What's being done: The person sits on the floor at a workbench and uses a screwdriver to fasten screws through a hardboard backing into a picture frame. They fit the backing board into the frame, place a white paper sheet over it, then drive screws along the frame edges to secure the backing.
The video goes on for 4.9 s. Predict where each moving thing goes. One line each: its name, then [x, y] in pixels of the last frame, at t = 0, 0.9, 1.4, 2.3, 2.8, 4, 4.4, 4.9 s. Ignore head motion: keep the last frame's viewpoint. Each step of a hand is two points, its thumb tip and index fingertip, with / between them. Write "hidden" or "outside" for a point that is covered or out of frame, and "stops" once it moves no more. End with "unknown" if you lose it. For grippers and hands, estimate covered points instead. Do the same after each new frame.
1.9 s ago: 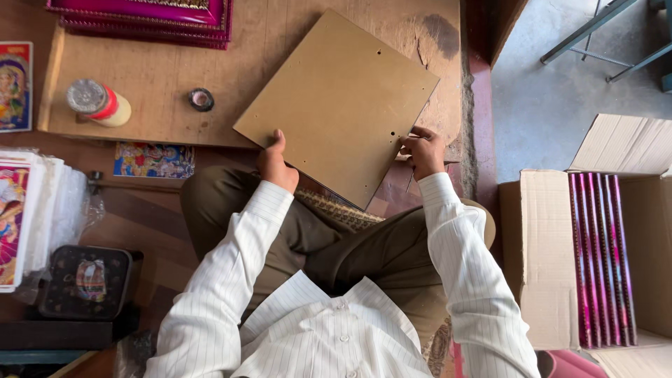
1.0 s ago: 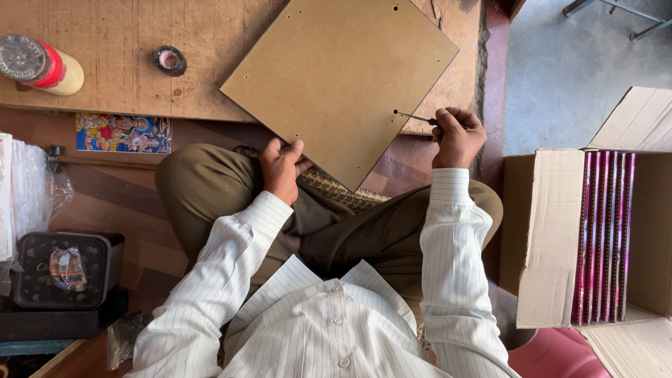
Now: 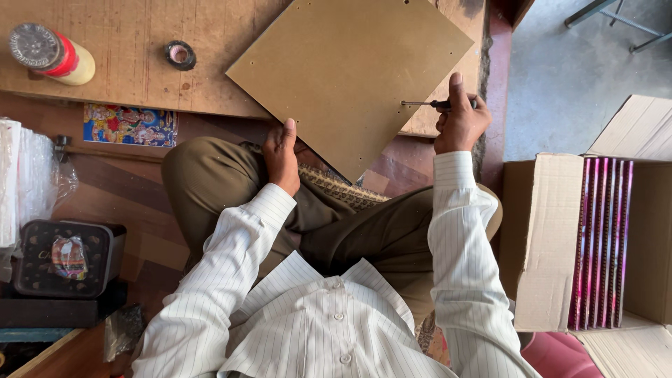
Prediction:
brown hardboard backing: [350, 61] [341, 67] [356, 62] [345, 78] [349, 74] [351, 72] [355, 66] outside
black-handled screwdriver: [436, 104] [425, 143] [419, 117] outside [401, 56] [385, 13] [405, 9] [450, 66]
left hand: [289, 120]/[293, 131] [309, 122]/[292, 102] [290, 30]/[280, 31] [374, 169]/[375, 176] [262, 64]/[246, 52] [266, 59]/[256, 54] [277, 57]/[270, 43] outside
right hand: [460, 75]/[458, 99] [455, 105]/[436, 116] [409, 111]/[413, 104] outside [406, 47]/[403, 43] [389, 7]/[390, 11] [404, 18]/[407, 4] [469, 56]/[439, 62]

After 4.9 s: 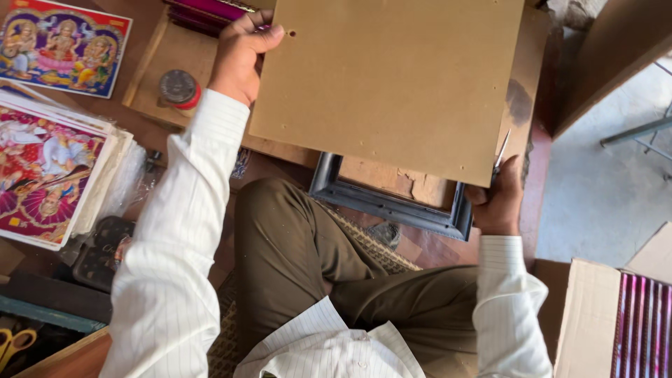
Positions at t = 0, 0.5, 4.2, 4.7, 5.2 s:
brown hardboard backing: [383, 73] [358, 32] outside stops
black-handled screwdriver: [498, 163] [386, 50] [369, 277] [353, 274] [343, 280]
left hand: [277, 29]/[275, 17] [134, 18]/[158, 15] unknown
right hand: [516, 158]/[488, 158] [396, 12]/[396, 11] [371, 276]/[378, 262] [354, 275]/[359, 255] [357, 234]/[366, 217]

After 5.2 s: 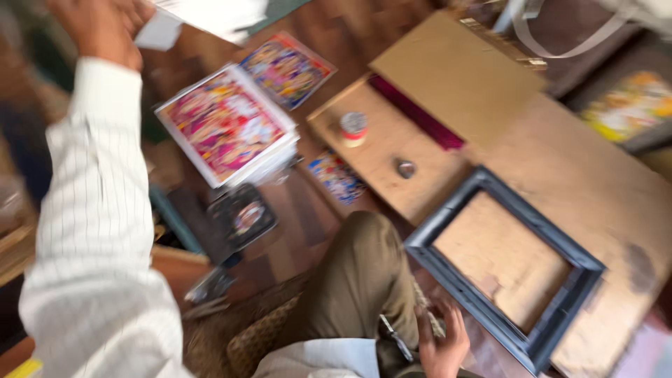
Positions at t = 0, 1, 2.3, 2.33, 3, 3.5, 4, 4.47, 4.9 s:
black picture frame: [504, 265] [504, 265] [491, 256] [490, 256] [484, 260] [492, 259] [493, 259] [488, 259] [458, 243]
clear glass pane: [226, 16] [470, 219] [480, 257] [479, 256] [473, 263] [486, 259] [483, 264] [481, 263] [459, 243]
left hand: outside [428, 193]/[426, 194] [432, 228]/[440, 208] [432, 228]/[439, 207] [435, 225]/[440, 188] [436, 228]/[451, 202] [435, 235]/[450, 210] [435, 232]/[450, 208] [416, 218]/[435, 199]
right hand: [420, 308]/[435, 297] [581, 316]/[577, 302] [541, 317]/[558, 321] [548, 321]/[562, 326] [525, 333]/[552, 340] [474, 278]/[524, 269] [493, 261]/[550, 259] [432, 231]/[474, 206] [379, 253]/[431, 230]

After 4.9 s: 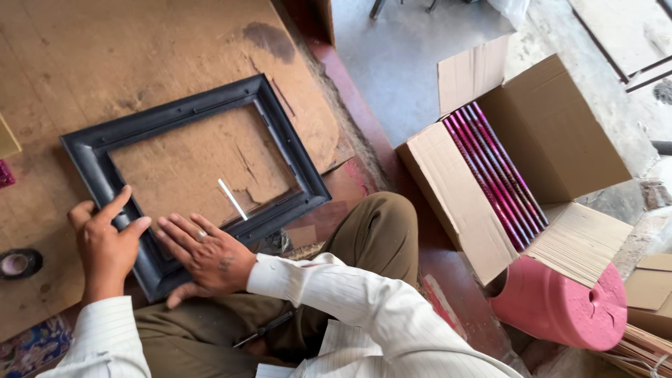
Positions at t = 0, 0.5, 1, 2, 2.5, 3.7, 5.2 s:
black picture frame: [197, 184] [198, 186] [193, 183] [198, 184] [215, 174] [222, 174] [222, 174]
clear glass pane: [200, 178] [197, 182] [200, 176] [201, 182] [213, 175] [230, 171] [230, 171]
deity print with white back: outside outside outside outside outside outside [13, 124]
left hand: [148, 222]/[125, 192] [152, 222]/[128, 191] [141, 224]/[120, 193] [146, 222]/[92, 186] [159, 216]/[107, 181] [46, 289]/outside outside
right hand: [170, 302]/[161, 224] [201, 165]/[227, 105] [144, 271]/[150, 197] [146, 221]/[129, 144] [188, 202]/[200, 138] [342, 110]/[342, 98] [300, 139]/[311, 145]

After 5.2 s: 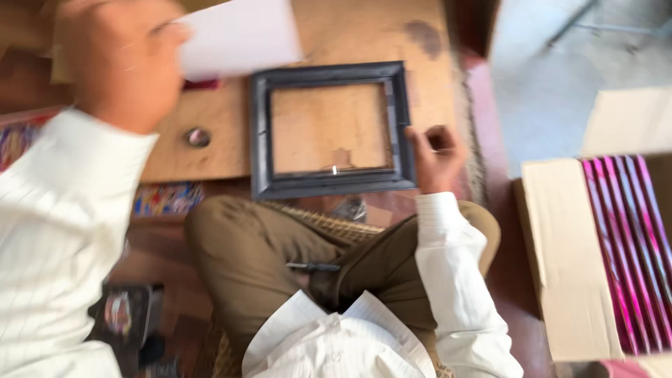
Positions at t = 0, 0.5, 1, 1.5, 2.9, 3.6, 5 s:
black picture frame: [332, 129] [332, 129] [332, 129] [332, 129] [344, 132] [338, 143] [341, 148]
deity print with white back: [236, 38] [511, 18] [535, 19] [492, 76] [344, 134] [340, 149] [343, 153]
left hand: [171, 47]/[174, 39] outside outside [421, 43]/[409, 58] [286, 145]/[259, 123] [281, 155]/[261, 132] [278, 153]/[266, 148]
right hand: [415, 131]/[424, 140] [476, 80]/[488, 81] [510, 70]/[567, 54] [538, 62]/[539, 48] [415, 141]/[435, 134] [410, 150]/[427, 139] [407, 150]/[426, 139]

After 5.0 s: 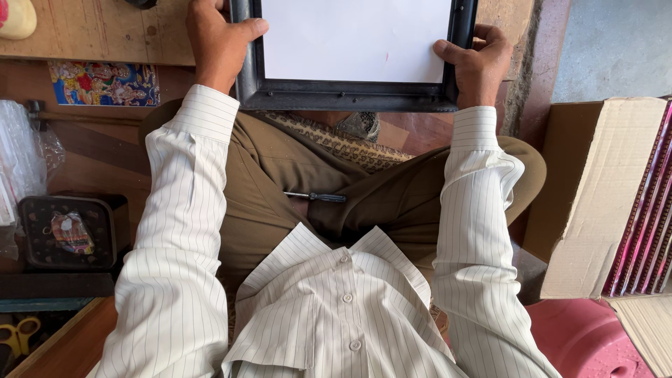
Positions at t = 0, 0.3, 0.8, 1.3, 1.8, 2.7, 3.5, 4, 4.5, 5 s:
black picture frame: [355, 29] [365, 29] [364, 29] [363, 27] [361, 24] [357, 16] [363, 7] [357, 6] [355, 7] outside
deity print with white back: [355, 37] [366, 32] [365, 32] [364, 31] [361, 26] [357, 19] [363, 8] [357, 10] [355, 9] outside
left hand: [262, 25]/[244, 14] [271, 22]/[246, 5] [271, 22]/[247, 9] [269, 22]/outside [267, 24]/outside [266, 25]/outside [272, 24]/outside [267, 26]/outside [266, 26]/outside outside
right hand: [439, 44]/[465, 29] [445, 43]/[471, 26] [443, 43]/[470, 27] [442, 45]/[468, 29] [440, 45]/[467, 28] [436, 45]/[464, 29] [438, 45]/[466, 31] [436, 45]/[463, 29] [434, 45]/[462, 30] [460, 25]/[477, 26]

